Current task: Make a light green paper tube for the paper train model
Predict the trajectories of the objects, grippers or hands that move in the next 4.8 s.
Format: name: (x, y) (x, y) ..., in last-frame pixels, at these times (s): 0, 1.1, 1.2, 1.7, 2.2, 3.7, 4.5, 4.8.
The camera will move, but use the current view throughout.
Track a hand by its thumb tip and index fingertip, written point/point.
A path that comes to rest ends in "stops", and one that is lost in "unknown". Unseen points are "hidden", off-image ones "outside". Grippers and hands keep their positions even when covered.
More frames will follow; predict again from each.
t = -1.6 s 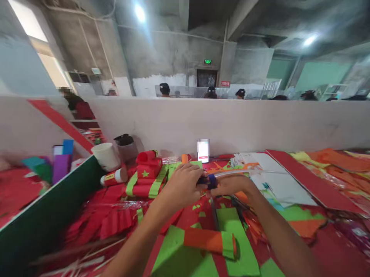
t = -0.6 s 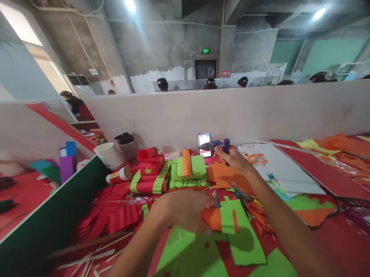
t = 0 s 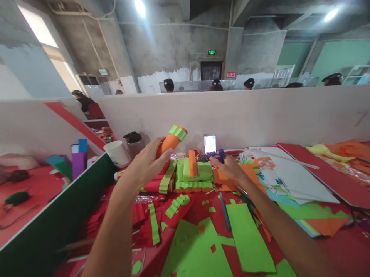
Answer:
blue hot glue gun: (215, 156) (219, 155) (223, 152) (227, 153) (227, 154) (229, 154) (234, 156) (232, 155)
orange paper tube with green band: (171, 142) (176, 144) (176, 144) (179, 146) (180, 147) (189, 153) (193, 155) (193, 156)
left hand: (172, 148)/(170, 142) (176, 150)/(172, 145) (176, 150)/(172, 145) (180, 151)/(176, 145) (180, 151)/(176, 146) (187, 153)/(184, 150) (191, 154)/(187, 151) (190, 155)/(187, 152)
right hand: (211, 159)/(221, 167) (215, 156)/(221, 165) (219, 153)/(222, 163) (223, 157)/(232, 163) (222, 157)/(232, 165) (224, 159)/(231, 163) (233, 170)/(235, 166) (235, 167)/(236, 166)

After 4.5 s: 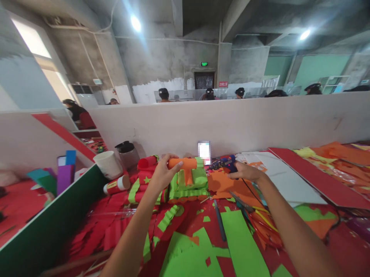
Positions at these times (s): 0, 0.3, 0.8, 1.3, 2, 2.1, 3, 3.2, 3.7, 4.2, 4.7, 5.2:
blue hot glue gun: (225, 163) (223, 162) (232, 168) (237, 161) (245, 176) stops
orange paper tube with green band: (186, 163) (186, 164) (188, 165) (189, 164) (189, 165) (189, 165) (188, 165) (188, 165) (187, 165) (188, 165) (189, 164) (189, 154)
green paper vehicle model with orange wheels: (189, 183) (189, 183) (189, 183) (189, 183) (189, 183) (189, 183) (189, 183) (189, 183) (189, 183) (187, 184) (190, 182) (194, 176)
left hand: (183, 162)/(180, 160) (183, 163)/(180, 160) (185, 164)/(184, 162) (185, 164)/(186, 161) (183, 164)/(183, 158) (182, 163)/(181, 157) (180, 166)/(186, 160) (178, 167)/(185, 159) (177, 168)/(184, 158) (170, 188)/(170, 185) (180, 186)/(179, 182) (180, 178)/(184, 174)
right hand: (226, 176)/(228, 173) (228, 173)/(229, 172) (241, 181)/(247, 181) (247, 175)/(249, 178) (247, 186)/(250, 185) (247, 187)/(250, 186) (205, 170)/(200, 161) (205, 170)/(200, 160) (203, 169)/(198, 160) (205, 168)/(201, 159) (204, 192)/(199, 183) (205, 173)/(203, 171)

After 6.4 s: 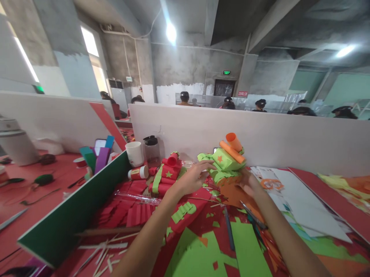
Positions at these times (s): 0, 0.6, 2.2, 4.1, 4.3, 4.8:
orange paper tube with green band: (234, 142) (222, 155) (202, 141) hidden (112, 163) (121, 162)
green paper vehicle model with orange wheels: (224, 165) (222, 181) (209, 164) (147, 166) (146, 170) (146, 165)
left hand: (208, 175)/(219, 170) (178, 150)/(179, 144) (173, 159)/(169, 150) (121, 136)/(122, 130) (146, 155)/(147, 153) (180, 173)/(185, 173)
right hand: (238, 170)/(237, 168) (237, 173)/(232, 167) (223, 158)/(223, 149) (155, 147)/(152, 144) (152, 154)/(152, 148) (186, 175)/(186, 169)

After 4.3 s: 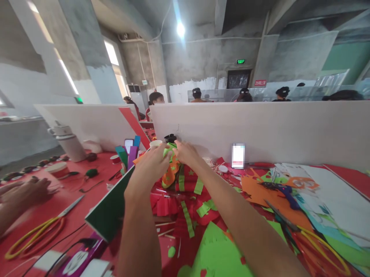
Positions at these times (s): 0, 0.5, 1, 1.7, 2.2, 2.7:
left hand: (171, 152)/(170, 150) (203, 168)/(207, 169) (220, 189)/(221, 189) (225, 192)/(223, 191) (227, 198)/(224, 198) (222, 200)/(224, 191)
right hand: (174, 150)/(173, 145) (207, 171)/(205, 164) (210, 180)/(207, 177) (231, 181)/(225, 172) (221, 182)/(214, 177) (232, 189)/(226, 188)

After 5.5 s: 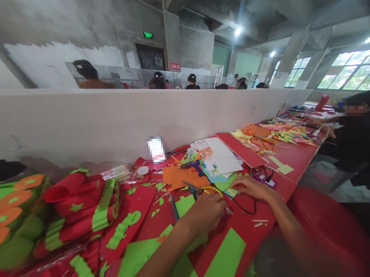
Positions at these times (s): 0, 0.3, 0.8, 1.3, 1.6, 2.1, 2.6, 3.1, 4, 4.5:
light green paper sheet: hidden hidden hidden hidden hidden hidden (210, 170) (162, 233) (161, 228) outside
left hand: (224, 212)/(226, 211) (246, 213)/(236, 202) (238, 193)/(235, 188) (240, 188)/(240, 189) (240, 186)/(237, 184) (242, 186)/(240, 189) (162, 149)/(159, 148) (140, 188)/(139, 189) (148, 199)/(151, 203) (72, 252)/(72, 267)
right hand: (236, 192)/(232, 189) (237, 181)/(233, 181) (236, 174)/(236, 173) (241, 182)/(237, 185) (242, 181)/(238, 185) (241, 184)/(241, 188) (241, 180)/(237, 179) (175, 180)/(172, 172) (165, 185)/(164, 184) (137, 202)/(137, 205)

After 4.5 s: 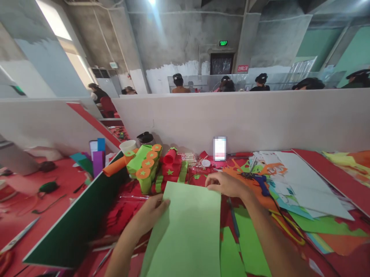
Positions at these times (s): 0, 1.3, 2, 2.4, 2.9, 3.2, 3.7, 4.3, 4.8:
light green paper sheet: (186, 231) (171, 237) (171, 238) (171, 239) (172, 239) (171, 239) stops
grey-blue pen: (234, 221) (234, 221) (234, 221) (234, 221) (234, 221) (234, 221) (227, 205) (216, 194) (216, 189)
right hand: (209, 188)/(207, 189) (192, 186)/(187, 187) (191, 188)/(187, 189) (191, 189)/(187, 189) (199, 180)/(195, 179) (233, 178)/(230, 178) (233, 212)/(228, 201) (218, 198)/(217, 195) (218, 195)/(209, 188)

